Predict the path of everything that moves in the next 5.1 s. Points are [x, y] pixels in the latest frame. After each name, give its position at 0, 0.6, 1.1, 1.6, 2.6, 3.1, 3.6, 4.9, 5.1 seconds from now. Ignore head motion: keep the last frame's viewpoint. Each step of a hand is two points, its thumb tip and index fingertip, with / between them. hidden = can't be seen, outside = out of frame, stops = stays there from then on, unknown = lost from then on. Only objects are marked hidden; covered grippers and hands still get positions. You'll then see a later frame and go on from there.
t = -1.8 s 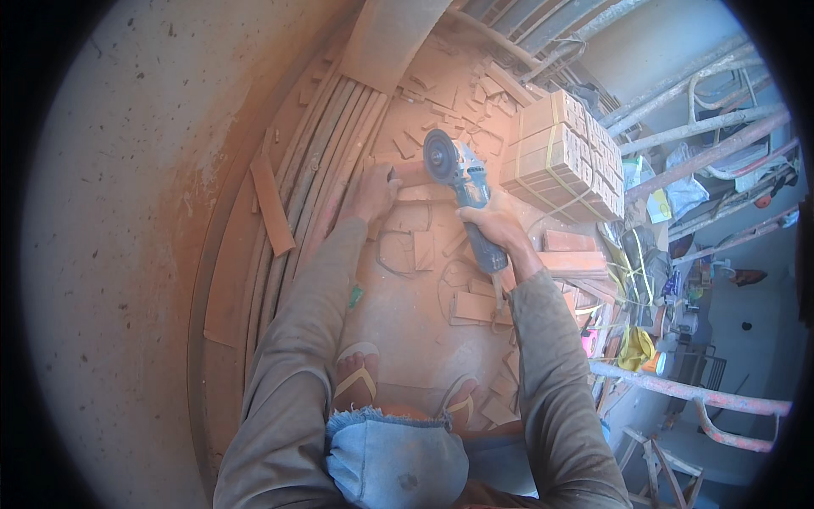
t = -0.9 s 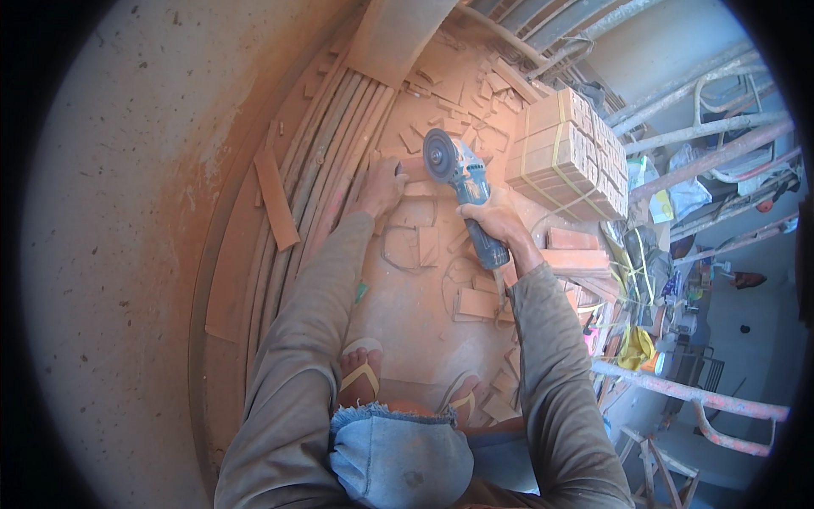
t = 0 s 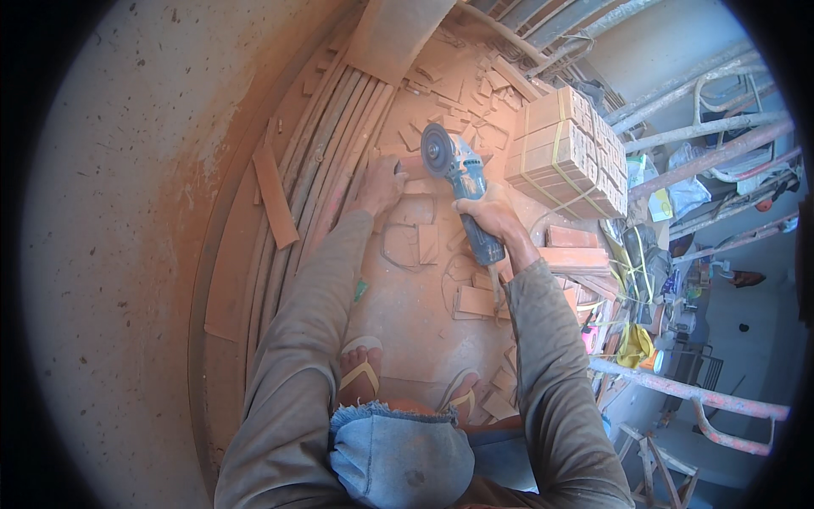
right hand: [458, 205]/[467, 195] [462, 223]/[473, 205] [462, 221]/[474, 209] [460, 220]/[473, 205] [459, 208]/[470, 192] stops

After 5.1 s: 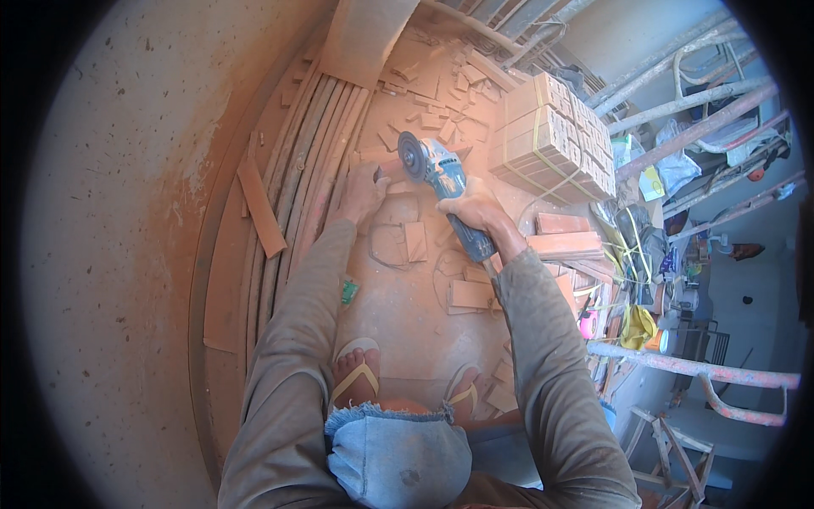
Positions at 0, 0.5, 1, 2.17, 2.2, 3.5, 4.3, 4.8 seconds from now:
blue angle grinder: [448, 185] [450, 187] [447, 184] [450, 184] [451, 183] [516, 228] [516, 236] [517, 253]
long terracotta tile: [399, 168] [400, 168] [400, 169] [400, 168] [401, 169] [409, 183] [393, 170] [382, 174]
left hand: [388, 182]/[376, 177] [387, 179]/[375, 178] [388, 179]/[375, 178] [385, 178]/[374, 176] [385, 178]/[374, 176] [390, 214]/[392, 219] [347, 165]/[348, 172] [370, 123]/[372, 133]
right hand: [442, 207]/[454, 188] [443, 210]/[456, 189] [441, 206]/[454, 189] [442, 205]/[453, 196] [443, 205]/[453, 196] [504, 241]/[507, 236] [504, 250]/[508, 242] [506, 267]/[509, 258]

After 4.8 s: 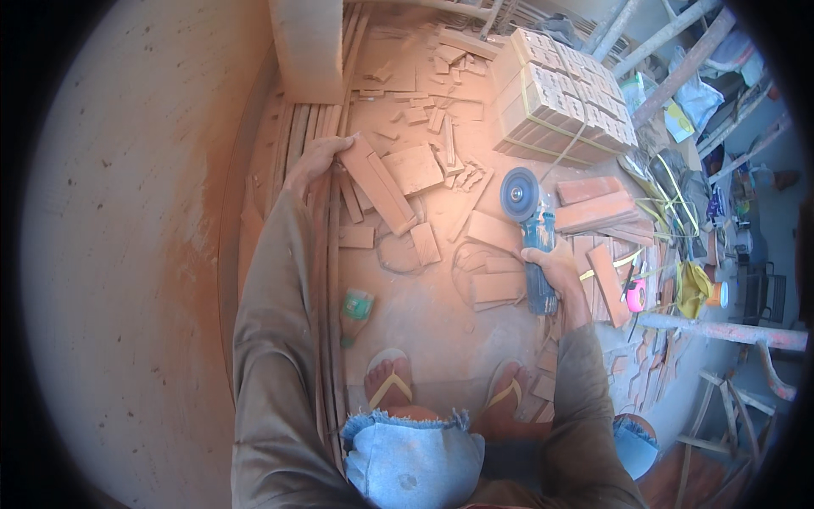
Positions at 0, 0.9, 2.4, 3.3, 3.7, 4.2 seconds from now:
blue angle grinder: [537, 234] [527, 244] [448, 177] stops
long terracotta tile: [376, 183] [398, 187] [402, 181] stops
left hand: [349, 138]/[356, 146] [374, 133]/[371, 140] [415, 220]/[418, 230] stops
right hand: [526, 252]/[530, 240] [517, 264]/[522, 246] [442, 199]/[453, 187] [447, 203]/[453, 185] [444, 204]/[455, 192] [442, 201]/[454, 182]

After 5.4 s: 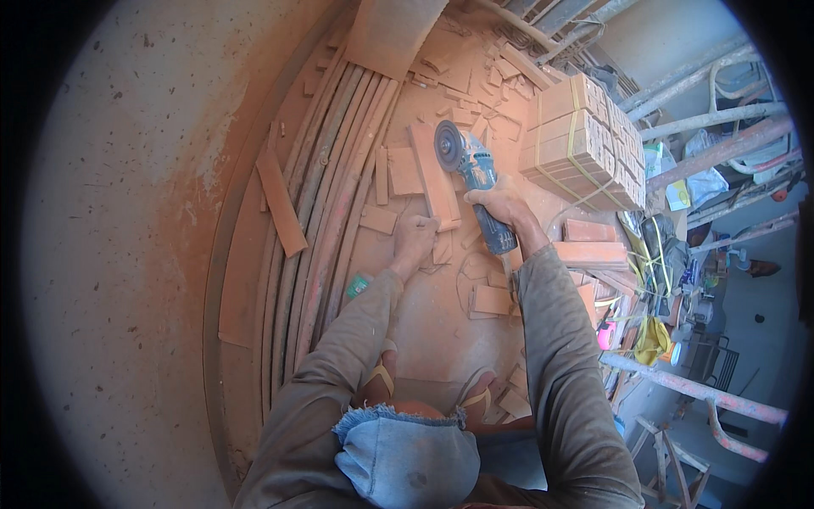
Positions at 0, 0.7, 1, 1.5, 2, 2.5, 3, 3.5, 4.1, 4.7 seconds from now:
blue angle grinder: [478, 177] [477, 175] [477, 175] [480, 184] [482, 200] [484, 212] [486, 224] [489, 235] [490, 239] [483, 214]
right hand: [470, 197]/[481, 193] [468, 194]/[480, 193] [468, 194]/[479, 193] [471, 203]/[480, 193] [473, 219]/[483, 209] [477, 231]/[488, 222] [478, 245]/[490, 235] [480, 257]/[492, 250] [480, 261]/[491, 254] [474, 234]/[485, 227]

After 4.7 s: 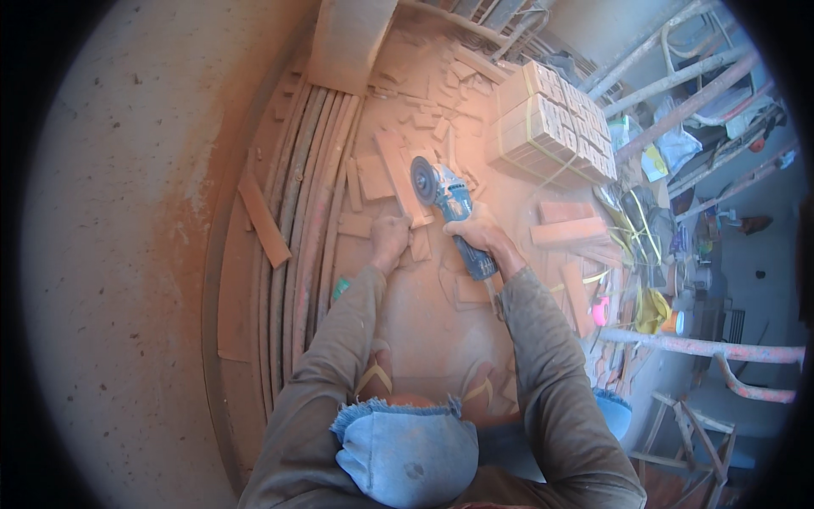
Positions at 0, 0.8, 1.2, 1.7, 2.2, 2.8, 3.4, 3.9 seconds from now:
blue angle grinder: [454, 207] [447, 183] [444, 177] [443, 175] [443, 175] [446, 184] [457, 203] [450, 192]
right hand: [448, 227]/[459, 220] [442, 203]/[450, 185] [439, 197]/[449, 192] [438, 195]/[448, 191] [438, 195]/[449, 191] [439, 203]/[448, 189] [452, 224]/[461, 213] [446, 211]/[455, 201]

